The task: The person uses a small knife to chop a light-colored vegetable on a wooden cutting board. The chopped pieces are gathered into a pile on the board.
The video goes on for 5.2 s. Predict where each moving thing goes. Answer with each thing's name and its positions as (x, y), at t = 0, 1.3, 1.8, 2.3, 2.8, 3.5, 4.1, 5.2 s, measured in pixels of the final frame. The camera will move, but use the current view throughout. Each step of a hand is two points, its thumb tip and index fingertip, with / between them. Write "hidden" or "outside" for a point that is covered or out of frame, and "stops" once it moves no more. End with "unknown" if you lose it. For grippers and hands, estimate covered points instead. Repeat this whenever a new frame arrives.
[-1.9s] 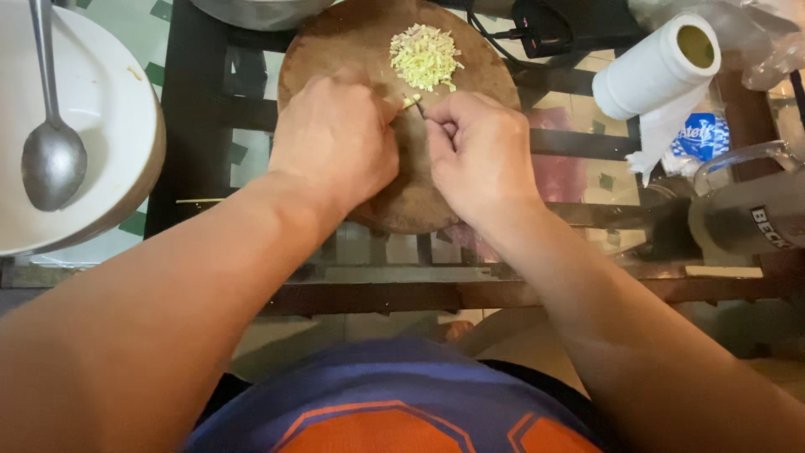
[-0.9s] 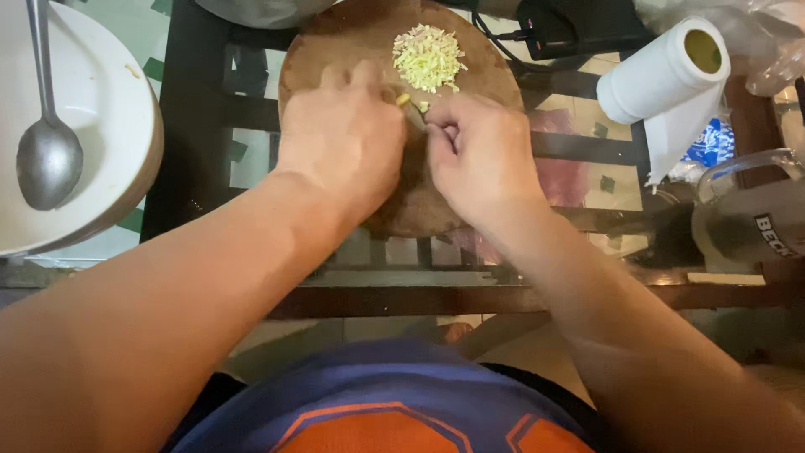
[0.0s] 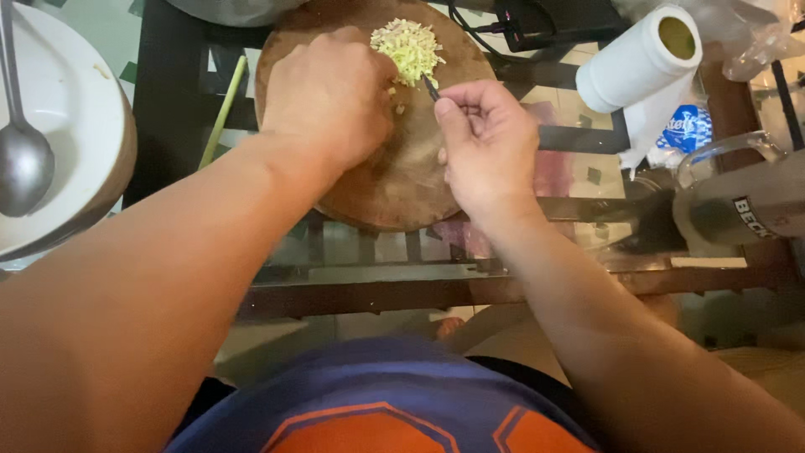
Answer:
small knife: (433, 91) (423, 121) (415, 110) (406, 112) (406, 109) (408, 115) (402, 107) (410, 110)
small pale lemongrass piece: (400, 109) hidden (400, 97) hidden hidden hidden (393, 96) (391, 96)
left hand: (378, 100)/(378, 97) (382, 105)/(386, 115) (370, 115)/(376, 117) (369, 129)/(374, 128) (372, 137)/(366, 126) (395, 153)/(375, 123) stops
right hand: (442, 105)/(441, 103) (436, 138)/(429, 145) (428, 125)/(423, 126) (419, 125)/(413, 128) (421, 120)/(415, 123) (428, 132)/(431, 145) (422, 119)/(414, 128) (431, 127)/(420, 134)

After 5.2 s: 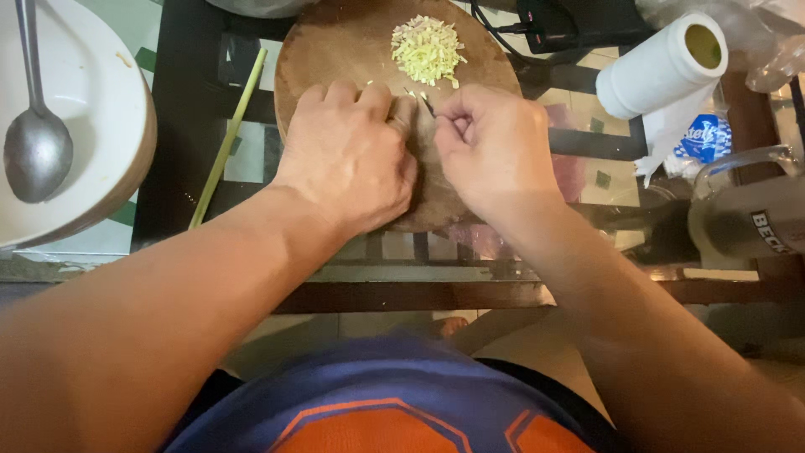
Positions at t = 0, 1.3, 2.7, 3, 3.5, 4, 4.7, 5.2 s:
small knife: (430, 109) (426, 114) (416, 101) (413, 100) (418, 103) (419, 110) (423, 91) (440, 88)
left hand: (409, 154)/(393, 122) (411, 154)/(395, 121) (403, 151)/(395, 120) (399, 152)/(391, 125) (401, 148)/(388, 131) (385, 162)/(395, 112) (357, 105)/(367, 109) (358, 99)/(371, 110)
right hand: (451, 128)/(440, 135) (449, 130)/(445, 140) (431, 107)/(428, 117) (428, 108)/(423, 116) (441, 121)/(438, 134) (439, 123)/(427, 120) (443, 99)/(431, 101) (461, 97)/(443, 100)

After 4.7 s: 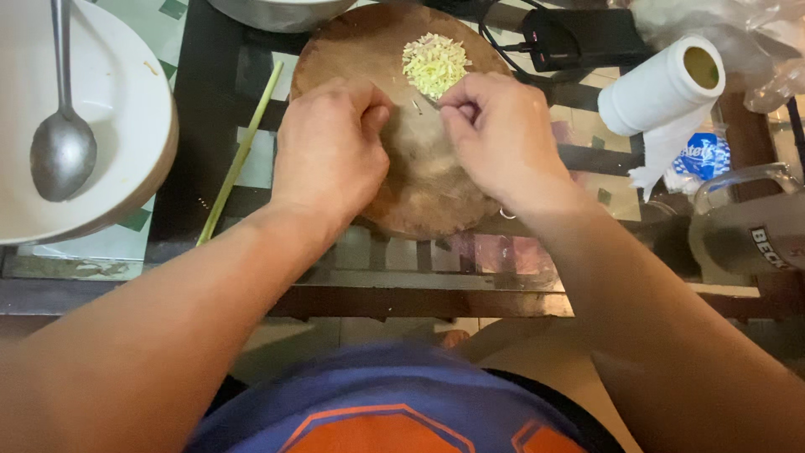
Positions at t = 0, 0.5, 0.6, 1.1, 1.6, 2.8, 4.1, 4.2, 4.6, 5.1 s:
small knife: (435, 104) (452, 102) (439, 121) (447, 119) (446, 120) (456, 102) (449, 114) (448, 114) (447, 114) (437, 114)
small pale lemongrass piece: hidden hidden hidden hidden (392, 100) (406, 121) (421, 111) stops
left hand: (372, 116)/(381, 120) (374, 110)/(386, 121) (374, 110)/(383, 121) (375, 131)/(385, 115) (390, 78)/(362, 90) (383, 126)/(384, 118) (397, 151)/(400, 122) (394, 151)/(399, 123) (400, 154)/(413, 114) (405, 155)/(403, 116)
right hand: (454, 112)/(443, 114) (472, 111)/(454, 114) (461, 130)/(452, 137) (468, 127)/(458, 131) (463, 127)/(456, 129) (471, 108)/(466, 112) (465, 127)/(461, 125) (464, 128)/(459, 124) (462, 128)/(459, 124) (454, 124)/(446, 125)

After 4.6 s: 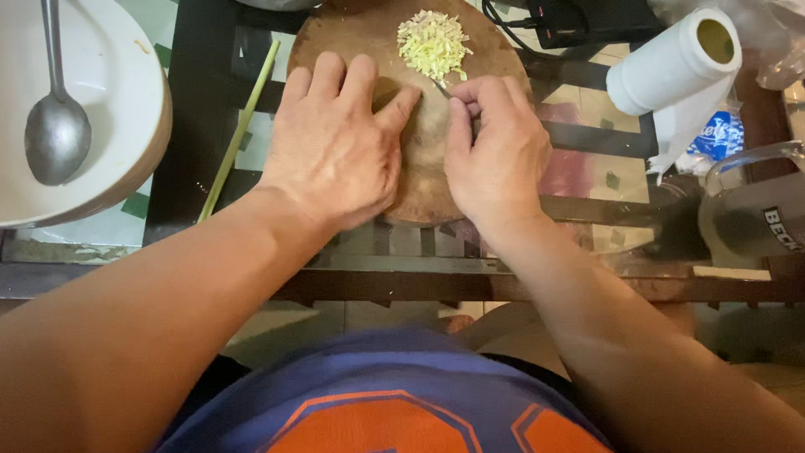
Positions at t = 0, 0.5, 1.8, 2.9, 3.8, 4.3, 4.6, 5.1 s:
small knife: (444, 92) (433, 92) (430, 94) (433, 93) (431, 91) (440, 99) (443, 106) (441, 116)
left hand: (394, 133)/(407, 91) (399, 135)/(398, 94) (400, 136)/(394, 101) (401, 139)/(396, 98) (397, 136)/(392, 103) (399, 133)/(391, 100) (390, 134)/(389, 120) (387, 128)/(411, 99)
right hand: (459, 106)/(456, 102) (451, 102)/(443, 103) (449, 104)/(437, 102) (449, 104)/(442, 103) (449, 101)/(441, 101) (458, 111)/(449, 114) (461, 114)/(453, 117) (461, 129)/(450, 126)

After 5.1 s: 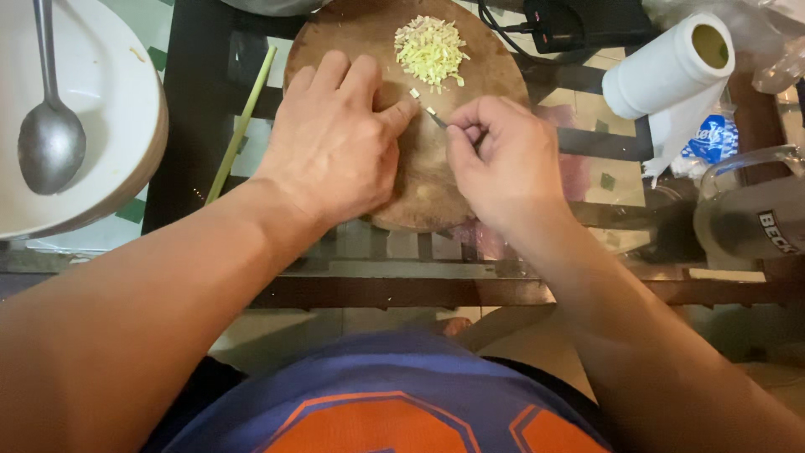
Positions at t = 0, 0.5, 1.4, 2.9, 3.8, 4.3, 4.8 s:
small knife: (439, 122) (436, 135) (427, 100) (429, 98) (427, 98) (434, 97) (427, 99)
left hand: (385, 134)/(409, 105) (394, 138)/(417, 114) (391, 128)/(402, 100) (393, 127)/(397, 104) (396, 133)/(396, 110) (403, 151)/(412, 93) (407, 151)/(401, 100)
right hand: (459, 135)/(448, 132) (455, 146)/(449, 147) (446, 109)/(439, 113) (443, 110)/(441, 113) (446, 114)/(444, 121) (451, 111)/(444, 110) (443, 111)/(434, 109)

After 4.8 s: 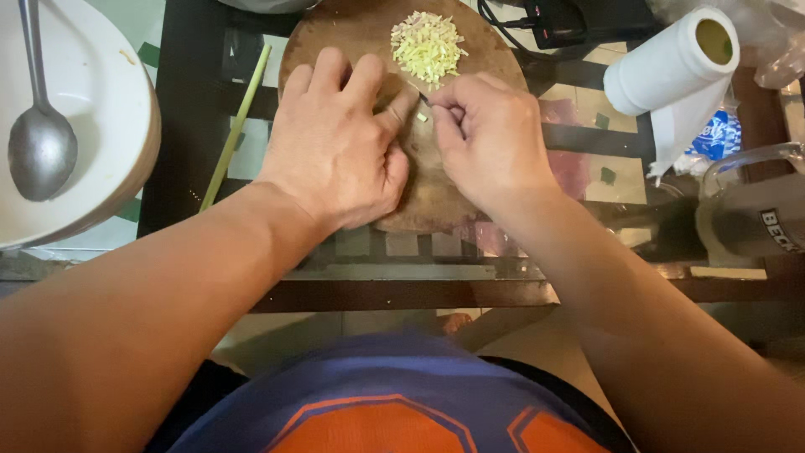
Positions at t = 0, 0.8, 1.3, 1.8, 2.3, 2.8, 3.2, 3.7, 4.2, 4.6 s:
left hand: (405, 153)/(399, 101) (400, 149)/(409, 94) (394, 148)/(388, 106) (387, 148)/(389, 102) (381, 143)/(392, 97) (409, 157)/(401, 120) (400, 149)/(418, 98) (391, 134)/(403, 92) stops
right hand: (442, 111)/(433, 109) (453, 122)/(443, 129) (442, 111)/(436, 113) (439, 110)/(431, 106) (446, 103)/(435, 104) (457, 113)/(445, 107) (449, 115)/(438, 115) (449, 118)/(438, 113) (445, 112)/(435, 107) (441, 109)/(430, 105)

